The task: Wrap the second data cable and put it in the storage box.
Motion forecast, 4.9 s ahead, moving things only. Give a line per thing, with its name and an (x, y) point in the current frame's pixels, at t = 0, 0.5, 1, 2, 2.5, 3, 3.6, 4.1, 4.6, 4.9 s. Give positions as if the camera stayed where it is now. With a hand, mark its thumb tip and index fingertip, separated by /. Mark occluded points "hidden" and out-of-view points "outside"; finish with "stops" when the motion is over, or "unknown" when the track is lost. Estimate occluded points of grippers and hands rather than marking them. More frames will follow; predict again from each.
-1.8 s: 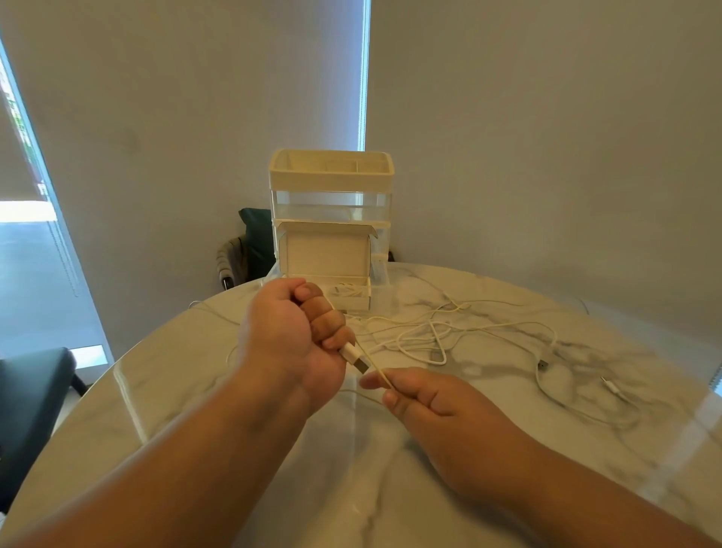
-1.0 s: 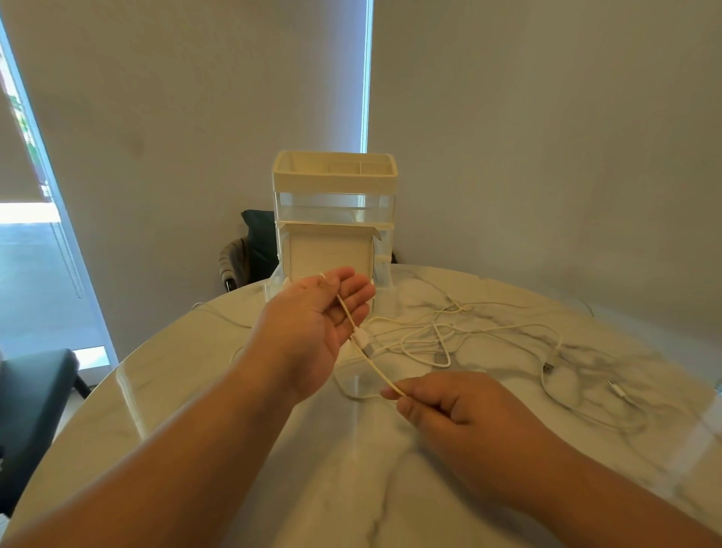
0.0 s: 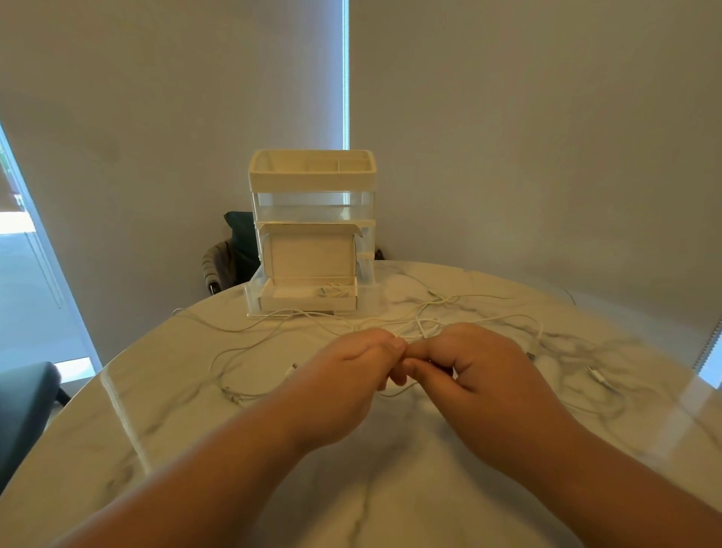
white USB data cable: (399, 342) (410, 358) (414, 355) (415, 349) (411, 335) (372, 332) (349, 333) (334, 337) (339, 335) (355, 308)
left hand: (402, 338)/(412, 377) (404, 365)/(426, 385) (414, 366)/(424, 397) (414, 356)/(421, 391) (393, 336)/(388, 367) (339, 315)/(327, 336) (308, 299)/(293, 315) (311, 291)/(323, 276) (335, 302)/(346, 284) (363, 320)/(384, 307)
right hand: (404, 366)/(388, 377) (425, 349)/(424, 369) (423, 350)/(422, 365) (436, 344)/(423, 344) (430, 335)/(421, 349) (400, 355)/(387, 363) (378, 379)/(354, 381) (372, 393)/(349, 373) (371, 397)/(348, 384) (374, 389)/(371, 400)

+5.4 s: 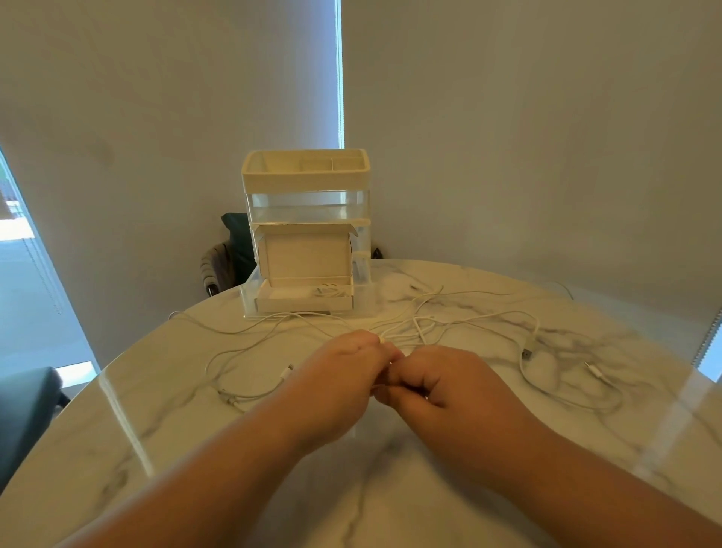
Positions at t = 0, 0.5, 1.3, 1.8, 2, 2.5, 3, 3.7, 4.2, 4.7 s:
white USB data cable: (382, 342) (391, 365) (394, 378) (402, 368) (406, 360) (413, 345) (378, 348) (357, 330) (344, 332) (326, 323)
left hand: (389, 358)/(406, 378) (395, 393)/(409, 402) (389, 390)/(414, 410) (391, 395)/(421, 401) (404, 364)/(410, 401) (406, 348)/(398, 397) (357, 307)/(346, 354) (327, 284)/(296, 329) (301, 277)/(293, 307) (283, 282)/(279, 300)
right hand: (374, 387)/(381, 424) (395, 383)/(394, 399) (402, 374)/(404, 381) (418, 358)/(410, 356) (417, 357)/(418, 358) (429, 339)/(428, 347) (414, 361)/(413, 379) (397, 363)/(408, 401) (370, 390)/(353, 404) (364, 398)/(335, 381)

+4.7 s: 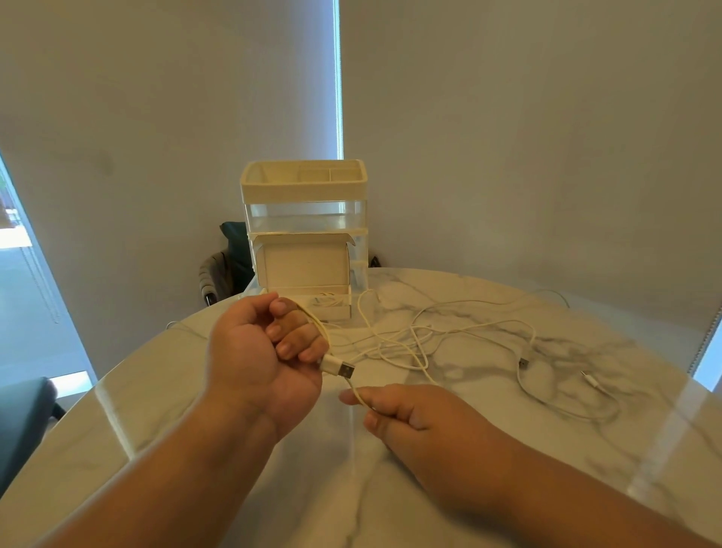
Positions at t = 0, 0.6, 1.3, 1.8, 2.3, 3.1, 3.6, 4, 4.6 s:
white USB data cable: (324, 334) (329, 343) (372, 350) (374, 381) (338, 378) (379, 354) (333, 364) (341, 350) (369, 406)
left hand: (281, 293)/(277, 312) (325, 308)/(343, 299) (375, 364)/(394, 362) (397, 366)/(399, 399) (329, 342)/(349, 339) (368, 320)/(370, 343) (315, 307)/(328, 292) (351, 332)/(364, 316) (388, 382)/(400, 409)
right hand: (362, 409)/(332, 393) (357, 407)/(362, 409) (380, 393)/(364, 391) (392, 384)/(375, 392) (361, 450)/(371, 454) (382, 369)/(362, 363) (353, 407)/(329, 390) (369, 401)/(380, 412) (388, 381)/(391, 412)

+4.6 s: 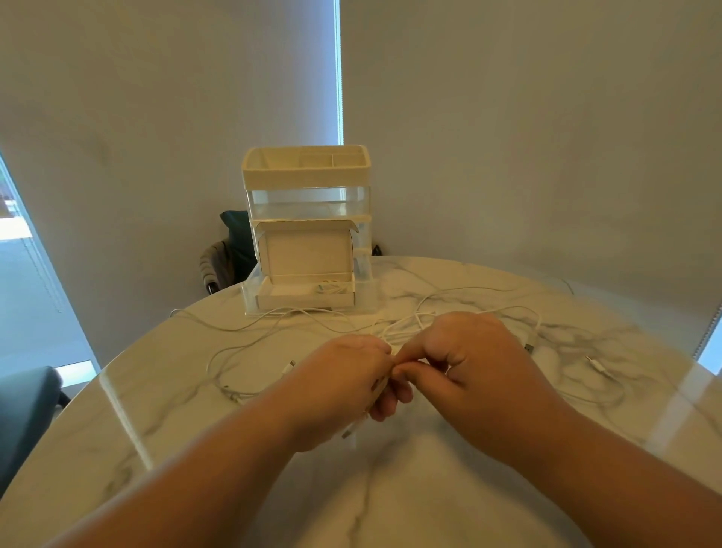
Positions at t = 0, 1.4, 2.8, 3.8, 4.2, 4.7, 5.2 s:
white USB data cable: (377, 390) (388, 347) (321, 350) (308, 313) (310, 327) (303, 323) (316, 329)
left hand: (395, 366)/(408, 393) (366, 301)/(342, 335) (287, 295)/(292, 288) (273, 271)/(265, 267) (279, 281)/(281, 268) (287, 281)/(306, 273) (306, 292)/(322, 285)
right hand: (395, 364)/(399, 395) (414, 369)/(410, 397) (360, 400)/(334, 395) (378, 381)/(355, 376) (365, 393)/(354, 383) (366, 393)/(352, 390) (353, 406)/(341, 405)

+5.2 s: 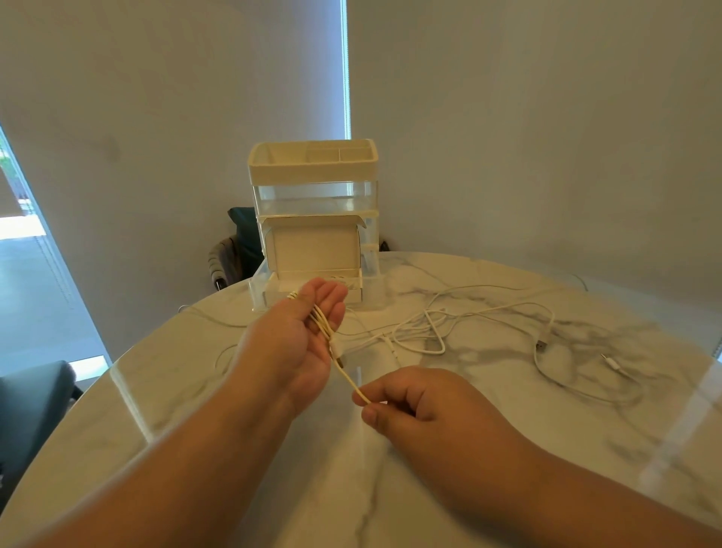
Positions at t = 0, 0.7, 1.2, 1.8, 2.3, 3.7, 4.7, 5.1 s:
white USB data cable: (323, 325) (394, 349) (405, 399) (407, 403) (400, 394) (399, 348) (353, 328) (316, 325)
left hand: (312, 288)/(329, 281) (402, 370)/(412, 389) (423, 341)/(442, 374) (426, 384)/(452, 396) (427, 366)/(443, 402) (384, 300)/(373, 337) (324, 285)/(329, 281) (301, 287)/(322, 276)
right hand: (361, 404)/(349, 403) (399, 371)/(394, 396) (414, 357)/(407, 369) (422, 355)/(416, 359) (431, 352)/(422, 351) (404, 358)/(398, 350) (387, 384)/(368, 399) (368, 397)/(355, 405)

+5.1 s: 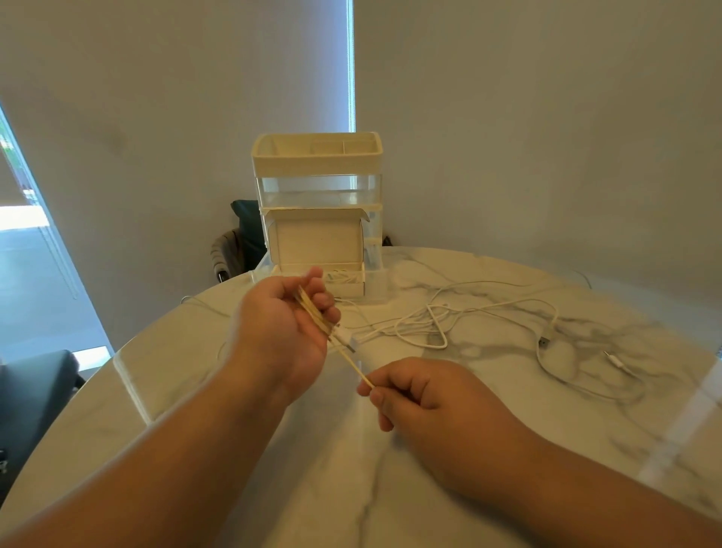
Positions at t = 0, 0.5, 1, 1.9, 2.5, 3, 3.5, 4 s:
white USB data cable: (318, 316) (388, 321) (387, 368) (402, 341) (406, 350) (402, 352) (402, 347) (393, 353)
left hand: (304, 279)/(325, 268) (390, 333)/(411, 324) (405, 337)/(415, 379) (394, 349)/(417, 373) (393, 309)/(397, 336) (397, 311)/(386, 340) (392, 312)/(390, 340) (387, 317)/(387, 350)
right hand: (370, 390)/(356, 397) (391, 374)/(391, 387) (403, 364)/(388, 388) (430, 337)/(429, 342) (403, 373)/(413, 362) (387, 389)/(408, 378) (392, 369)/(368, 364) (389, 364)/(375, 368)

